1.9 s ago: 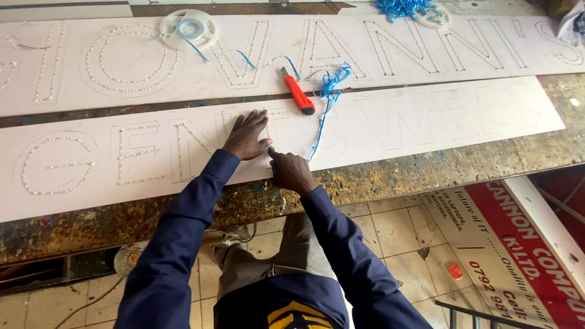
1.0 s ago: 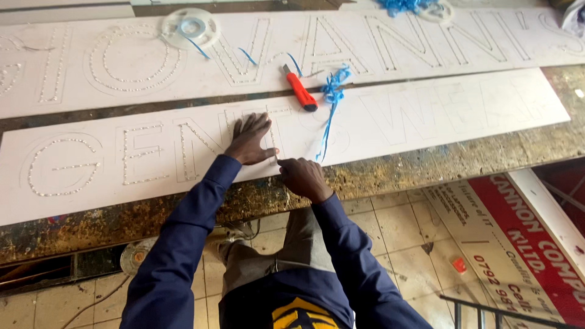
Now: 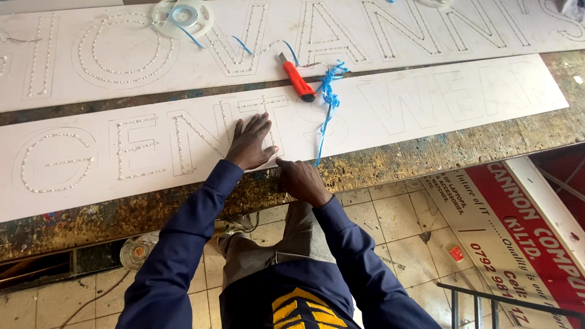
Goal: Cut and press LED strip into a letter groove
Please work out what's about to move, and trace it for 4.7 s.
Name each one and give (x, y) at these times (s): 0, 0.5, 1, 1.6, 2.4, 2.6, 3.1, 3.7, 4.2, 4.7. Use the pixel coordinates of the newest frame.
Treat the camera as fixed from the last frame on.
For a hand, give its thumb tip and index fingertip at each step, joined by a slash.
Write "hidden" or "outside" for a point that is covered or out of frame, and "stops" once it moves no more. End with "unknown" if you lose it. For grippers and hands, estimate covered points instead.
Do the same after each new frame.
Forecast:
red utility knife: (297, 79) (297, 79) (297, 79) (297, 79) (292, 79) (296, 83) (282, 126) (285, 129) (293, 150) (293, 160)
white LED strip: (276, 156) (280, 163) (280, 159) (281, 167) (281, 170) (279, 168) (279, 165) (276, 164) (272, 162) (274, 159)
left hand: (278, 148)/(270, 122) (280, 151)/(270, 128) (283, 154)/(280, 145) (278, 167)/(280, 153) (277, 163)/(277, 162) (276, 159)/(276, 158) (279, 160)/(274, 159) (272, 157)/(277, 156) (271, 156)/(274, 154) (272, 151)/(273, 154)
right hand: (285, 172)/(274, 163) (287, 170)/(283, 166) (284, 164)/(279, 163) (295, 146)/(291, 145) (295, 90)/(300, 80) (303, 87)/(303, 77) (285, 134)/(281, 122) (289, 138)/(283, 129) (297, 161)/(287, 139) (299, 174)/(287, 153)

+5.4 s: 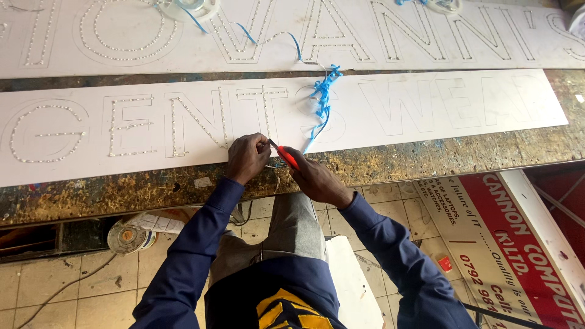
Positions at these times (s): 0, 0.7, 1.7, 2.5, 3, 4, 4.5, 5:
red utility knife: (287, 157) (286, 164) (281, 167) (306, 128) (304, 129) (314, 127) (355, 101) (339, 96)
white LED strip: (271, 152) (272, 153) (272, 154) (266, 142) (268, 131) (265, 102) (261, 103) (292, 99)
left hand: (268, 145)/(267, 149) (268, 148)/(266, 151) (266, 149)/(267, 147) (272, 146)/(270, 137) (273, 145)/(272, 122) (277, 111)/(269, 88) (274, 107)/(264, 90) (297, 102)/(295, 88)
right hand: (294, 175)/(283, 152) (289, 181)/(280, 154) (286, 183)/(277, 154) (298, 146)/(306, 118) (296, 145)/(306, 123) (304, 140)/(309, 120) (350, 110)/(349, 100) (335, 103)/(332, 94)

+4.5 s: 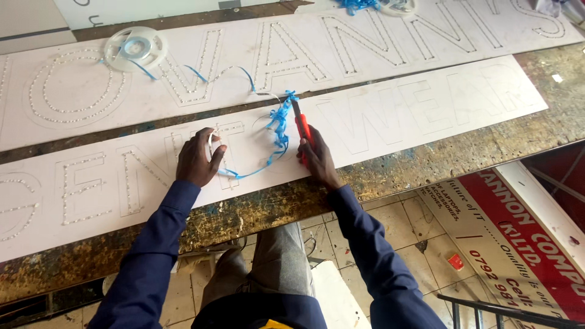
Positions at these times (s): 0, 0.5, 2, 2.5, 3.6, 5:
red utility knife: (303, 130) (288, 127) (301, 110) (334, 102) (339, 116) (339, 116)
white LED strip: (211, 145) (246, 134) (262, 119) (266, 114) (293, 97) (284, 120)
tangled blue backing tape: (281, 119) (281, 119) (281, 120) (282, 119) (257, 85) (261, 83)
left hand: (225, 147)/(212, 131) (252, 135)/(248, 122) (263, 120)/(266, 115) (265, 120)/(271, 109) (277, 98)/(294, 92) (280, 124)/(288, 119)
right hand: (302, 138)/(302, 126) (287, 132)/(286, 122) (295, 120)/(301, 108) (327, 111)/(338, 100) (297, 102)/(298, 89) (289, 117)/(290, 117)

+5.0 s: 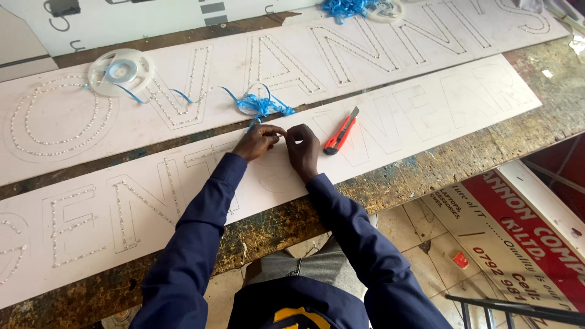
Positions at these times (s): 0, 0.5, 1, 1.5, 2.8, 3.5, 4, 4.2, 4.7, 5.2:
left hand: (278, 138)/(286, 133) (280, 134)/(283, 130) (284, 134)/(284, 134) (285, 133)/(283, 135) (277, 129)/(275, 128) (279, 127)/(273, 128) (280, 129)/(273, 129) (278, 130)/(273, 129) (276, 131)/(272, 131) (277, 130)/(272, 118)
right hand: (287, 132)/(289, 131) (286, 135)/(287, 130) (295, 136)/(292, 131) (294, 143)/(286, 139) (291, 149)/(283, 141) stops

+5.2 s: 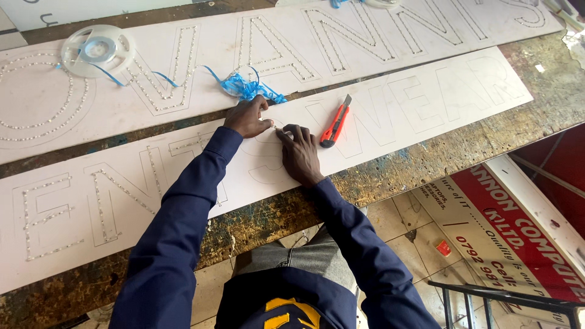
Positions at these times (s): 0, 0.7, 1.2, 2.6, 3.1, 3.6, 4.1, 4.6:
white LED strip: (274, 126) (272, 124) (270, 122) (266, 122) (264, 123) stops
left hand: (270, 122)/(265, 109) (268, 121)/(264, 116) (265, 117)/(263, 115) (259, 117)/(260, 121) stops
right hand: (285, 145)/(277, 134) (283, 136)/(273, 129) (279, 145)/(277, 120) (281, 132)/(274, 123) (278, 136)/(269, 126) stops

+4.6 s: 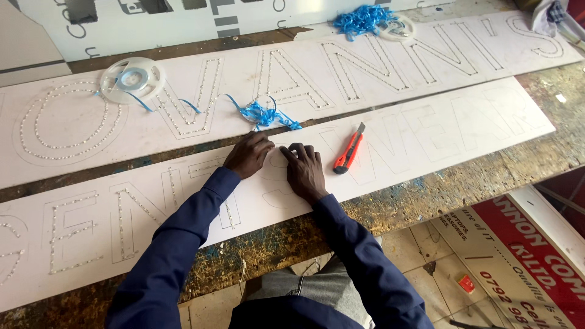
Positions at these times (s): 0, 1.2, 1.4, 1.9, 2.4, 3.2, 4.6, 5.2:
white LED strip: (276, 146) (275, 148) (275, 147) (275, 148) (274, 145) (272, 148) (259, 153) (258, 154)
tangled blue backing tape: (264, 115) (264, 115) (264, 115) (264, 115) (264, 115) (264, 115) (262, 119) (195, 151)
left hand: (271, 146)/(271, 147) (266, 145)/(266, 144) (268, 142)/(267, 142) (268, 146)/(267, 147) (267, 142)/(267, 143) (264, 150)/(265, 149) (243, 158)/(245, 155) (172, 152)/(179, 129)

